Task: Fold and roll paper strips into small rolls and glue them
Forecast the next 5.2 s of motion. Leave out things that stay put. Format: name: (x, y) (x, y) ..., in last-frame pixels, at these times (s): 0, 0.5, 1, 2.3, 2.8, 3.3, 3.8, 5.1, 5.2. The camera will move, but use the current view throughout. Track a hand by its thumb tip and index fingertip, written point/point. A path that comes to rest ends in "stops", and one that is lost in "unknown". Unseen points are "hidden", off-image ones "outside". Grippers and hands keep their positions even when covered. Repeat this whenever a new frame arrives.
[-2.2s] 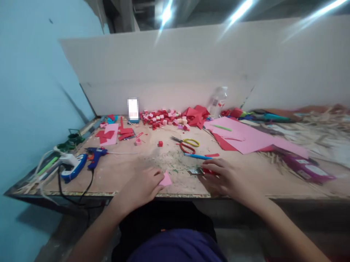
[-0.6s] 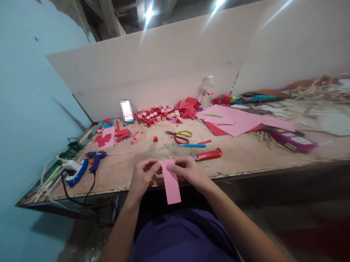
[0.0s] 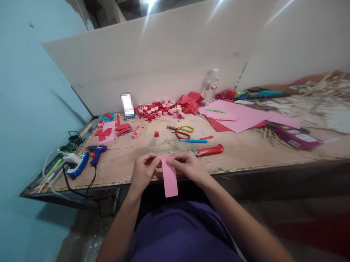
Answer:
pink paper strip: (170, 176) (171, 170) (163, 161) (170, 159) (170, 156) (170, 160) (164, 160) stops
left hand: (161, 157)/(161, 161) (158, 152)/(158, 165) (161, 158)/(160, 163) (166, 163)/(159, 150) (164, 164)/(149, 144) (159, 166)/(159, 165) (154, 162)/(150, 164) (156, 161)/(156, 171) (157, 162)/(156, 170)
right hand: (165, 160)/(172, 170) (169, 154)/(178, 165) (165, 161)/(168, 161) (172, 153)/(172, 152) (171, 153)/(171, 156) (170, 159)/(169, 161) (165, 169)/(160, 156) (164, 166)/(166, 172) (164, 166)/(166, 171)

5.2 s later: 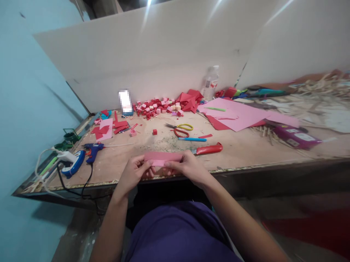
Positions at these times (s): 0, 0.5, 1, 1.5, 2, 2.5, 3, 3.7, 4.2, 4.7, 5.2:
left hand: (155, 160)/(154, 169) (153, 161)/(154, 162) (151, 158)/(151, 162) (155, 162)/(156, 161) (157, 161)/(156, 166) (158, 161)/(156, 165) (155, 160)/(152, 163) (153, 161)/(156, 157) (152, 157)/(154, 155) (152, 158)/(154, 157) (154, 161)/(156, 159)
right hand: (163, 164)/(164, 169) (164, 167)/(162, 164) (162, 170)/(159, 163) (162, 165)/(162, 169) (161, 167)/(161, 168) (161, 162)/(161, 167) (163, 160)/(167, 167) (165, 161)/(159, 155) (164, 157)/(159, 154) (165, 158)/(163, 158) (163, 162)/(161, 162)

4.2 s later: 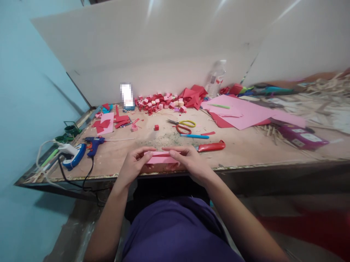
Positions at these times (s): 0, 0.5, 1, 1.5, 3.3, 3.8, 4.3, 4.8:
right hand: (166, 153)/(161, 150) (167, 154)/(164, 154) (165, 157)/(163, 158) (164, 158)/(165, 161) stops

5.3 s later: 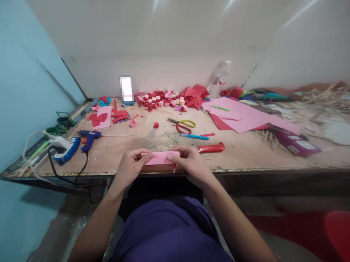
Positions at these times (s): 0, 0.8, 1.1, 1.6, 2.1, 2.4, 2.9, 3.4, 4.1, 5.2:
left hand: (153, 154)/(153, 157) (150, 149)/(151, 154) (156, 157)/(152, 148) (151, 158)/(154, 155) (156, 157)/(155, 158) (158, 157)/(155, 159) (155, 158)/(154, 159) (153, 151)/(154, 150) (153, 153)/(153, 153) (152, 152)/(153, 156)
right hand: (165, 156)/(167, 157) (163, 164)/(161, 151) (169, 161)/(164, 154) (164, 161)/(164, 162) (163, 160)/(166, 164) (161, 161)/(165, 164) (165, 161)/(168, 167) (167, 157)/(162, 154) (166, 151)/(170, 160) (167, 152)/(168, 159)

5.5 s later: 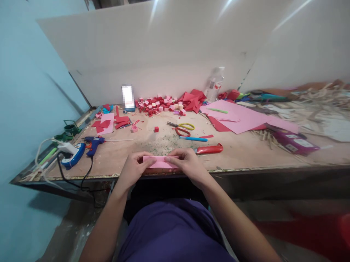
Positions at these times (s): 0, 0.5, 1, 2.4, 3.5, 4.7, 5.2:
right hand: (164, 158)/(166, 163) (163, 159)/(165, 165) (165, 159)/(164, 165) (166, 155)/(165, 157) (166, 159)/(162, 156) (164, 158)/(163, 157) (162, 162)/(163, 163)

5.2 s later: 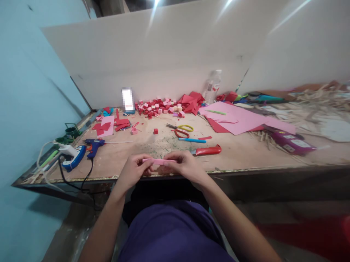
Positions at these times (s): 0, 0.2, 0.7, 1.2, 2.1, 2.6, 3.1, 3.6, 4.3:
pink paper strip: (158, 162) (156, 163) (159, 168) (157, 168) (159, 158) (159, 159) (163, 156) stops
left hand: (156, 160)/(156, 164) (157, 163)/(159, 165) (156, 170)/(159, 171) (144, 169)/(148, 171) (151, 158)/(148, 168) (148, 156)/(149, 160) (152, 157)/(150, 154) (155, 163)/(156, 162) (154, 160)/(156, 160)
right hand: (161, 163)/(162, 164) (160, 165)/(160, 169) (160, 169)/(163, 174) (171, 166)/(169, 171) (170, 162)/(164, 153) (167, 159)/(163, 150) (167, 154)/(167, 159) (167, 155)/(167, 159) (163, 162)/(162, 157)

